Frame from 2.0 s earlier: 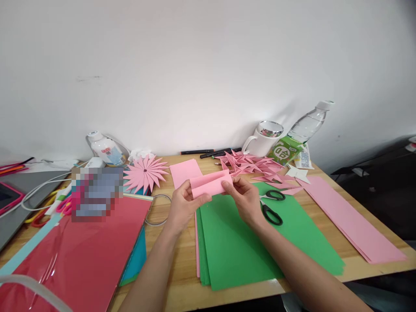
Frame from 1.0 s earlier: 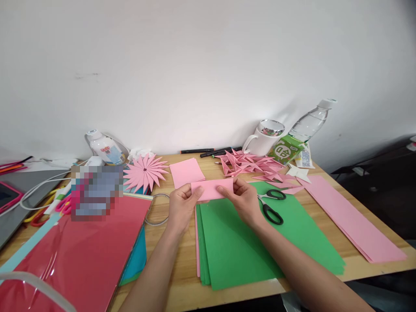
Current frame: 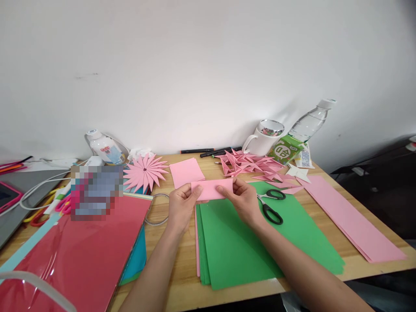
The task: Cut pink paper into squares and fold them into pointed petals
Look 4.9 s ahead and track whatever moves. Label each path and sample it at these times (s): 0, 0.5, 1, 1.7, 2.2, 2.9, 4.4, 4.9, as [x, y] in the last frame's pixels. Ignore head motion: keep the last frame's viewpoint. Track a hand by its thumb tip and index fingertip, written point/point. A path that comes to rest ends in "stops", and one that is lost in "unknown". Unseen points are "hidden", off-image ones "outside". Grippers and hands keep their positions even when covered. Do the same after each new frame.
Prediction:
right hand: [218, 190]/[221, 185] [218, 189]/[221, 185] [218, 191]/[220, 188] [217, 192]/[218, 189] [217, 191]/[219, 188] [221, 186]/[224, 175] [209, 200]/[211, 191] [212, 197]/[215, 188]

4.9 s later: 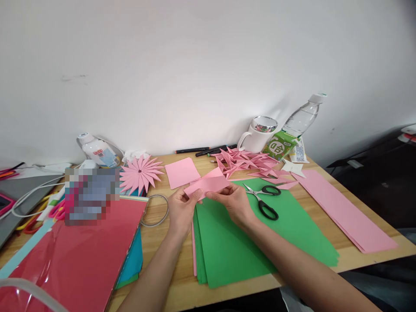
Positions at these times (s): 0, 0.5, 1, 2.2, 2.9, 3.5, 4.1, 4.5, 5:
folded pink paper: [207, 185] [207, 183] [198, 181] [210, 191] [207, 194] [208, 195] [203, 188] [204, 186] [221, 205]
left hand: [204, 190]/[200, 192] [209, 192]/[203, 194] [203, 190]/[197, 189] [204, 189]/[204, 186] [204, 191]/[202, 186] [205, 191]/[204, 187] [204, 190]/[202, 186] [203, 189]/[203, 186] [214, 207]/[221, 211]
right hand: [206, 196]/[209, 188] [210, 193]/[214, 187] [232, 170]/[232, 169] [212, 189]/[216, 182] [213, 187]/[216, 185] [217, 183]/[216, 181] [215, 185]/[215, 186] [217, 187]/[219, 185] [232, 202]/[226, 209]

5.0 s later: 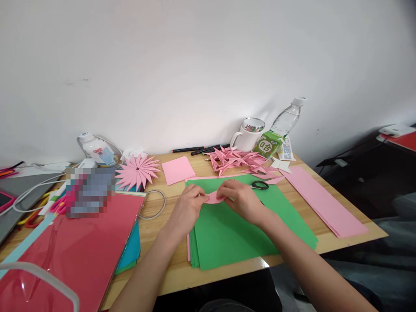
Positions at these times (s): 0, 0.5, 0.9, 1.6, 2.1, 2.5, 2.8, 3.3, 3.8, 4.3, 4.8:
folded pink paper: [213, 198] [215, 215] [219, 214] [217, 214] [179, 208] [174, 198] [172, 190] [175, 177] stops
black-handled scissors: [257, 185] [257, 185] [257, 185] [257, 185] [257, 185] [248, 195] [242, 192] [210, 174] [210, 174] [213, 174] [210, 178]
left hand: [206, 200]/[213, 204] [216, 233]/[212, 213] [213, 227]/[211, 212] [209, 221]/[212, 217] [193, 203]/[196, 199] [187, 192]/[188, 183] [185, 182]/[182, 171] [187, 173]/[183, 168] [188, 175]/[186, 173] stops
right hand: [224, 195]/[218, 201] [223, 219]/[213, 211] [233, 210]/[223, 205] [229, 208]/[230, 208] [232, 205]/[218, 204] [264, 199]/[250, 191] [246, 194]/[236, 183] [194, 181]/[200, 171] [195, 182]/[203, 172] [198, 181]/[205, 171] [194, 186]/[201, 175]

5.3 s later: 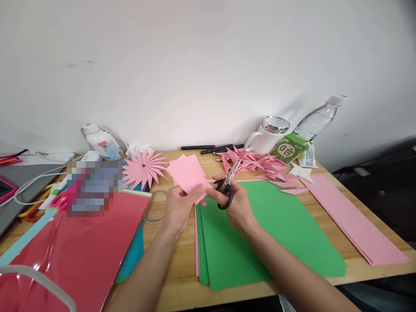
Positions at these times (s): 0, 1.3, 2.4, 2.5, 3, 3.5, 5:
folded pink paper: [188, 179] [177, 172] [176, 171] [176, 172] [176, 173] [176, 173] [180, 175]
black-handled scissors: [228, 185] [209, 207] stops
left hand: [208, 186]/[206, 187] [194, 183]/[190, 193] [195, 182]/[191, 192] [195, 182]/[191, 192] [194, 183]/[189, 195] [193, 182]/[190, 193] [196, 184]/[191, 196]
right hand: [208, 191]/[213, 179] [201, 219]/[193, 203] [200, 217]/[194, 207] [199, 217]/[194, 207] [199, 215]/[195, 208] [198, 216]/[196, 210] [196, 217]/[197, 212]

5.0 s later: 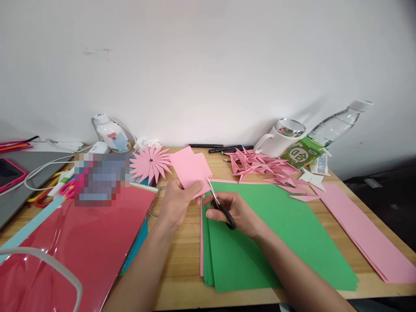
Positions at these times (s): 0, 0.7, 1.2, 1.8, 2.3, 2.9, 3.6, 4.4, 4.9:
folded pink paper: [190, 172] [190, 172] [190, 173] [195, 177] [195, 177] [195, 177] [195, 173] [196, 181] [197, 182]
left hand: [206, 182]/[201, 194] [207, 182]/[202, 192] [208, 183]/[204, 191] [211, 187]/[209, 193] [210, 187]/[207, 196] [210, 188]/[202, 201] [212, 185]/[208, 179] stops

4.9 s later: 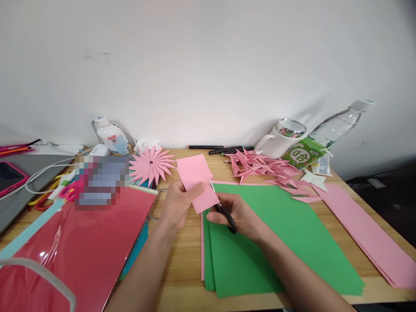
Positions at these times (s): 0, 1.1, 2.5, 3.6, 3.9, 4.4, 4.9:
folded pink paper: [198, 185] [197, 184] [199, 187] [205, 186] [206, 185] [211, 179] [215, 180]
black-handled scissors: [221, 208] [221, 208] [222, 208] [245, 186] [247, 186] [248, 184] [255, 184]
left hand: [208, 183]/[206, 180] [208, 183]/[205, 181] [211, 185]/[208, 183] [208, 179]/[204, 178] [202, 175]/[200, 179] [208, 183]/[206, 179] [201, 182]/[201, 162]
right hand: [207, 218]/[207, 212] [206, 218]/[214, 217] [207, 218]/[212, 215] [226, 189]/[230, 177] [228, 188]/[232, 176] [240, 175]/[233, 175] [233, 184]/[242, 173]

